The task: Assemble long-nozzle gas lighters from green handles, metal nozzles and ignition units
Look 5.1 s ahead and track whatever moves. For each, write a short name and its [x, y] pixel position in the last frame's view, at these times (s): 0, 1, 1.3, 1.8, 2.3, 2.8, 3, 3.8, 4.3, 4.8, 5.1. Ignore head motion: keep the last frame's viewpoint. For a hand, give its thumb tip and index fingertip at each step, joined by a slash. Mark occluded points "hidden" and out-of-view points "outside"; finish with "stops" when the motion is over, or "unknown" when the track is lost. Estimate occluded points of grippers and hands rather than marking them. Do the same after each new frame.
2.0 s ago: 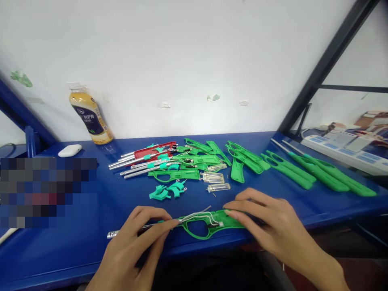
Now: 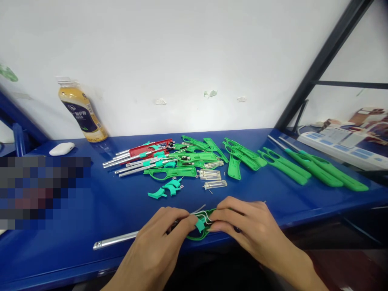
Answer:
left hand: [175, 224]/[198, 221] [173, 220]/[194, 219] [172, 217]/[194, 215] [171, 218]/[194, 215] [172, 221]/[195, 216] [190, 226]/[198, 219] [191, 224]/[199, 219] [189, 226]/[198, 218] [190, 228]/[198, 225] [183, 229]/[193, 215] [168, 218]/[179, 211]
right hand: [212, 228]/[209, 222] [215, 227]/[212, 224] [214, 228]/[209, 223] [214, 227]/[210, 223] [214, 228]/[211, 225] [213, 228]/[212, 228] [213, 227]/[211, 227] [213, 227]/[210, 229] [214, 231]/[214, 233] [224, 205]/[217, 204] [223, 186]/[221, 183]

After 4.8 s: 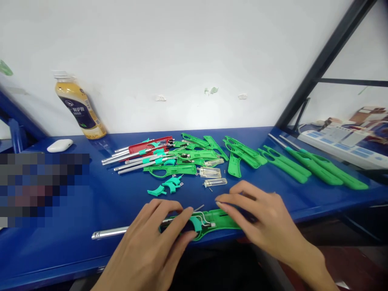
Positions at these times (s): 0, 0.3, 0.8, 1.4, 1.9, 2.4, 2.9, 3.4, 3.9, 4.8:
clear plastic gas tank: [215, 182] [215, 182] [219, 180] [217, 182] [206, 178] [210, 165] [219, 193] [221, 192] [218, 198] [247, 198]
left hand: [182, 226]/[193, 212] [168, 215]/[179, 209] [179, 186]/[183, 186] [175, 178]/[178, 183] [179, 173]/[182, 170] [177, 178]/[179, 180] [195, 184]/[194, 191] [206, 193]/[204, 195] [215, 192]/[198, 210] [182, 210]/[189, 210]
right hand: [224, 203]/[217, 202] [223, 184]/[221, 180] [223, 180]/[224, 177] [215, 181]/[216, 181] [203, 183]/[204, 182] [205, 170]/[206, 171] [223, 197]/[219, 194] [226, 195]/[221, 193] [236, 198]/[209, 194] [227, 201]/[231, 208]

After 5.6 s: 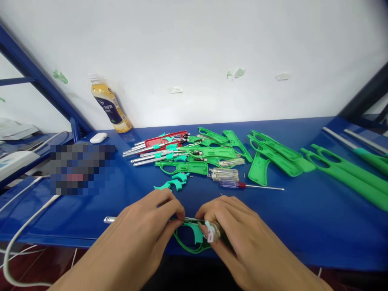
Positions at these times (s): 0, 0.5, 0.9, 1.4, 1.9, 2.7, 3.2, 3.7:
clear plastic gas tank: [213, 231] [212, 232] [214, 232] [214, 232] [217, 237] [217, 249] [221, 244] [222, 250]
left hand: [175, 215]/[183, 226] [163, 221]/[178, 229] [175, 217]/[182, 224] [174, 220]/[180, 225] [177, 217]/[180, 221] [181, 228]/[185, 238] [182, 223]/[190, 230] [190, 219]/[198, 224]
right hand: [211, 224]/[205, 237] [219, 222]/[206, 237] [219, 222]/[206, 236] [218, 221]/[210, 238] [217, 222]/[209, 239] [208, 234]/[207, 248] [209, 232]/[211, 246] [208, 234]/[197, 236]

